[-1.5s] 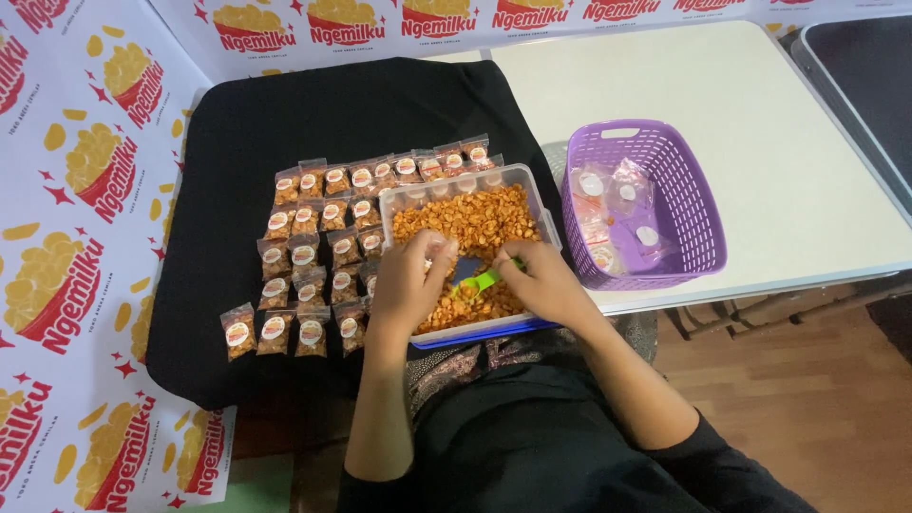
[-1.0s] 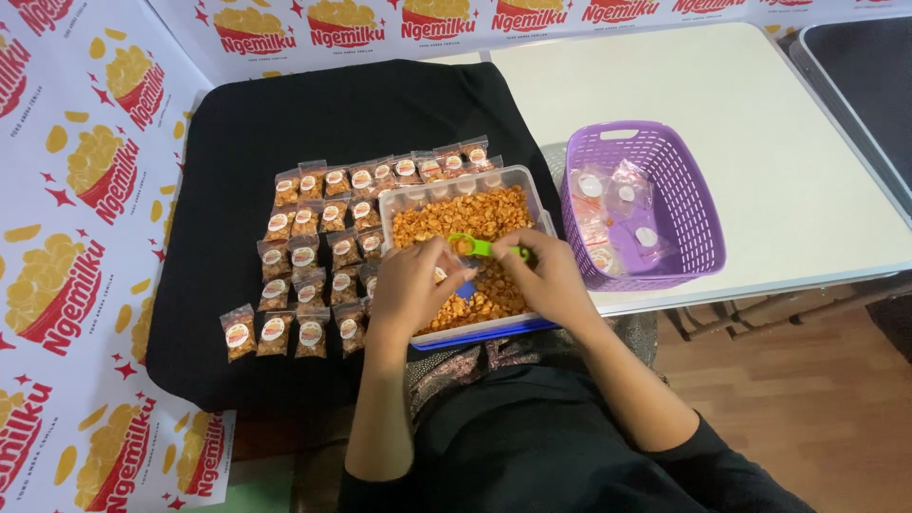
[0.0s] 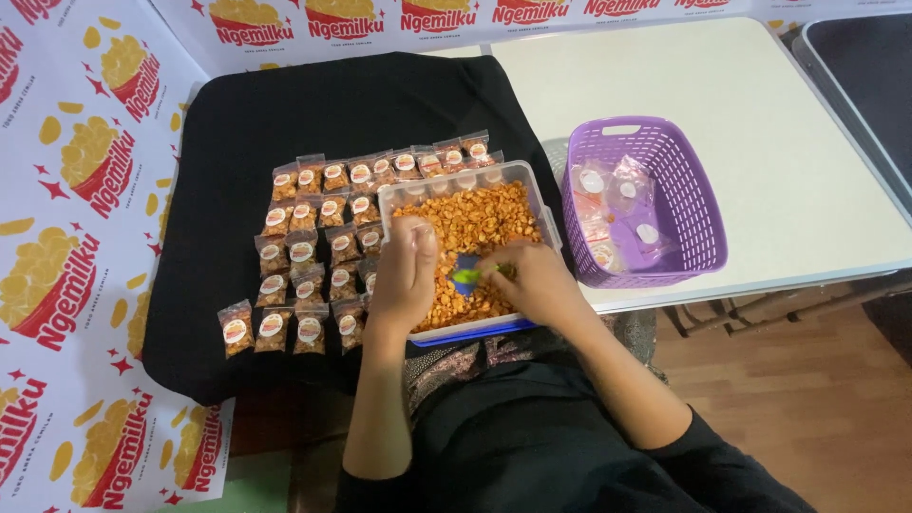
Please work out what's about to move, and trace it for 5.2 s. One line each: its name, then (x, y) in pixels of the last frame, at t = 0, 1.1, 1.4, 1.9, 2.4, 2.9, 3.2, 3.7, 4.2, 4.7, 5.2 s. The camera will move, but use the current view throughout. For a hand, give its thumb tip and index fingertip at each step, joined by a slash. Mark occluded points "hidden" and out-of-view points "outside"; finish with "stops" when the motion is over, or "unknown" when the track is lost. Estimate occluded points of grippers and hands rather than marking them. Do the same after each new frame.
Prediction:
green plastic measuring spoon: (477, 275) (485, 244) (466, 254) (487, 261) (480, 295) (493, 235) (472, 257) (483, 258) (478, 291) (492, 247) (493, 239)
small clear snack bag with round label: (425, 251) (446, 264) (442, 264) (430, 249) (439, 254) (444, 264) (445, 269) (436, 255) (441, 257) (445, 268) (439, 261)
left hand: (423, 231)/(431, 233) (476, 269)/(451, 266) (470, 266)/(449, 266) (432, 235)/(438, 238) (452, 243)/(448, 243) (473, 265)/(456, 256) (474, 274)/(454, 261) (457, 244)/(447, 243) (469, 253)/(456, 245) (471, 271)/(455, 262) (460, 248)/(453, 255)
right hand: (489, 270)/(479, 269) (507, 239)/(500, 244) (482, 267)/(476, 258) (491, 263)/(492, 260) (492, 275)/(488, 290) (519, 232)/(502, 246) (493, 257)/(478, 254) (494, 257)/(489, 254) (492, 265)/(490, 282) (514, 228)/(509, 246) (507, 244)/(499, 234)

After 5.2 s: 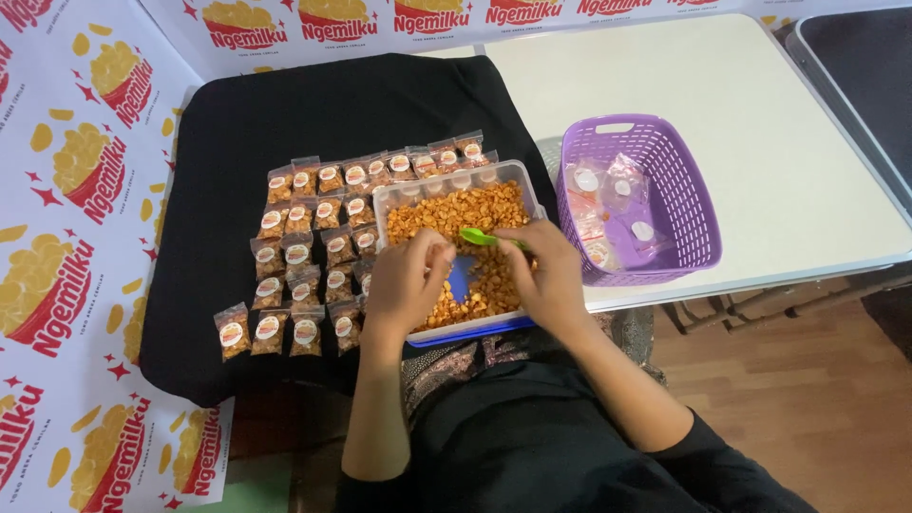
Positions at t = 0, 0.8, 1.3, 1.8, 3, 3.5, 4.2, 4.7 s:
green plastic measuring spoon: (487, 239) (476, 296) (483, 248) (468, 252) (471, 280) (469, 295) (481, 254) (459, 267)
left hand: (454, 248)/(447, 256) (436, 242)/(441, 249) (460, 256)/(446, 253) (465, 273)/(444, 262) (462, 262)/(437, 229) (466, 266)/(446, 259) (459, 276)/(445, 269) (456, 276)/(444, 267)
right hand: (501, 244)/(493, 234) (486, 272)/(487, 294) (513, 231)/(498, 245) (492, 255)/(478, 248) (485, 265)/(482, 271) (490, 272)/(488, 292) (510, 232)/(500, 248) (483, 271)/(472, 270)

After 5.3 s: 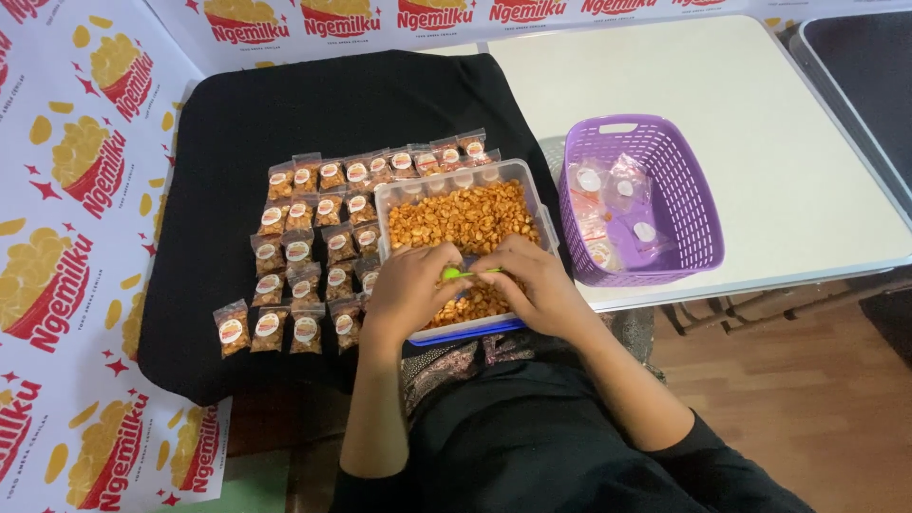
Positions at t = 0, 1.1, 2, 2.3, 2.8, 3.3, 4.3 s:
green plastic measuring spoon: (462, 274) (475, 302) (487, 250) (478, 260) (461, 262) (472, 269) (457, 269)
small clear snack bag with round label: hidden (424, 261) (428, 262) (443, 274) stops
left hand: (469, 283)/(456, 271) (451, 251)/(436, 256) (451, 259)/(440, 254) (464, 273)/(446, 273) (459, 275)/(445, 271) (461, 280)/(452, 276) (458, 278)/(446, 272)
right hand: (485, 271)/(469, 271) (476, 288)/(473, 298) (513, 232)/(511, 263) (496, 251)/(489, 263) (489, 266)/(469, 259) (494, 264)/(486, 262) (480, 271)/(463, 273)

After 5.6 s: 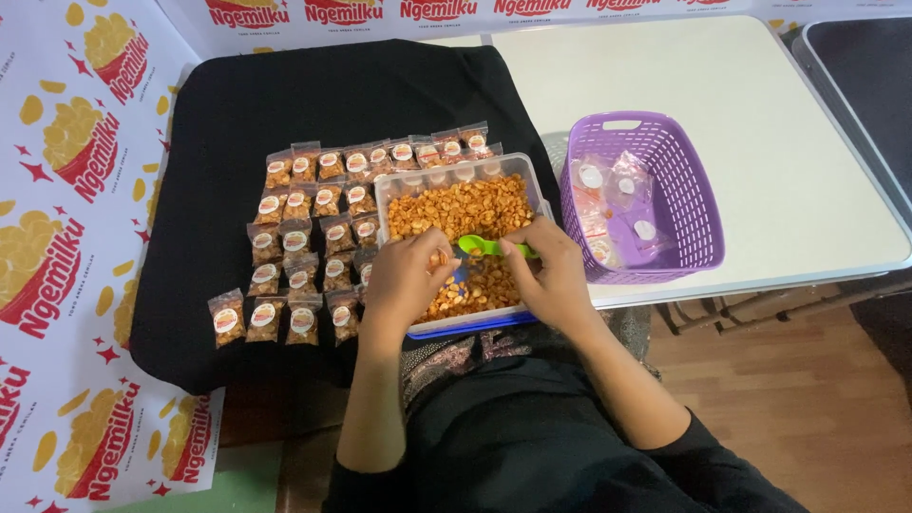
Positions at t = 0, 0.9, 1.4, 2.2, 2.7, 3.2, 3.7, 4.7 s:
green plastic measuring spoon: (489, 247) (478, 274) (474, 293) (480, 258) (460, 265) (467, 272) (479, 253) (497, 285)
small clear snack bag with round label: (437, 262) (432, 257) (436, 258) (440, 270) (441, 274) (439, 269) (437, 263) (466, 291)
left hand: (456, 264)/(448, 260) (455, 254)/(444, 254) (459, 258)/(446, 254) (453, 273)/(450, 257) (460, 276)/(453, 262) (471, 291)/(457, 274) (466, 268)/(443, 244) (476, 285)/(477, 267)
right hand: (504, 239)/(498, 247) (494, 256)/(494, 272) (485, 274)/(481, 289) (509, 238)/(504, 263) (480, 275)/(471, 266) (485, 258)/(477, 262) (508, 245)/(505, 253) (483, 269)/(484, 273)

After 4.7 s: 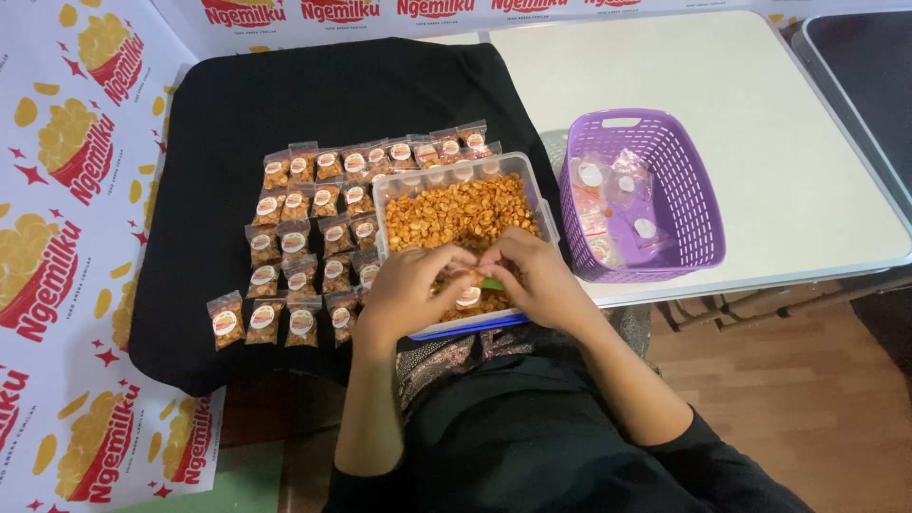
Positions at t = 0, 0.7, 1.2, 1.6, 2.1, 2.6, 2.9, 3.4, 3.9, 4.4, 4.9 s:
left hand: (475, 284)/(477, 266) (476, 276)/(472, 277) (472, 278)/(461, 288) (478, 292)/(471, 281) (468, 264)/(468, 278) (466, 263)/(464, 277) (470, 273)/(464, 284) (469, 279)/(461, 289) (467, 280)/(454, 290) (462, 271)/(453, 280) (459, 269)/(449, 279)
right hand: (483, 269)/(484, 272) (483, 273)/(481, 282) (473, 290)/(476, 287) (478, 277)/(490, 290) (485, 256)/(477, 267) (486, 284)/(482, 270) (479, 296)/(488, 289) (476, 299)/(487, 296) (481, 292)/(481, 288) stops

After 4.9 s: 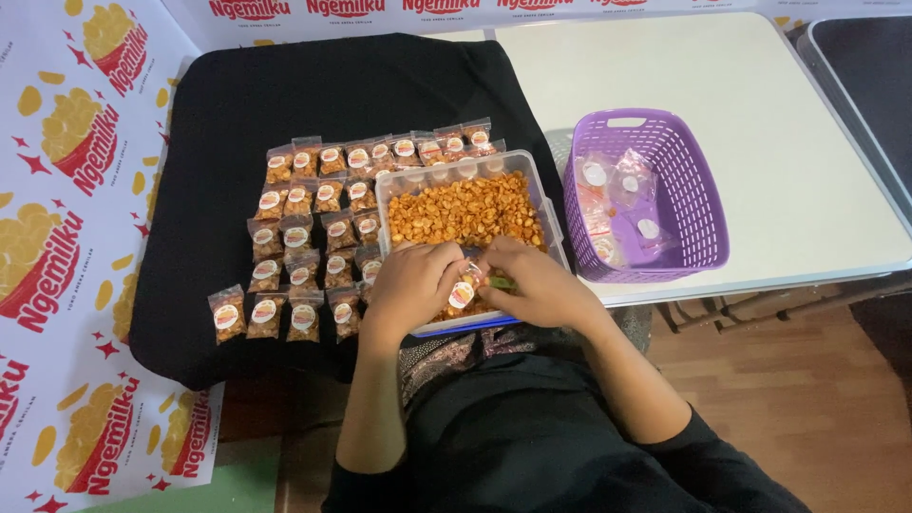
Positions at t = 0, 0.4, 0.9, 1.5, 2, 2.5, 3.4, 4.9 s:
small clear snack bag with round label: (462, 291) (462, 292) (464, 290) (462, 280) (481, 289) (473, 293) (484, 292) (480, 296)
left hand: (462, 266)/(452, 277) (464, 265)/(454, 275) (461, 264)/(452, 277) (458, 255)/(453, 270) (473, 269)/(470, 274) (473, 269)/(470, 276) (480, 281)/(475, 277) (477, 278)/(477, 284)
right hand: (483, 290)/(487, 287) (486, 290)/(490, 289) (493, 276)/(483, 265) (482, 271)/(481, 269) (485, 267)/(488, 270) (491, 261)/(491, 279) (487, 270)/(484, 278) (484, 274)/(488, 280)

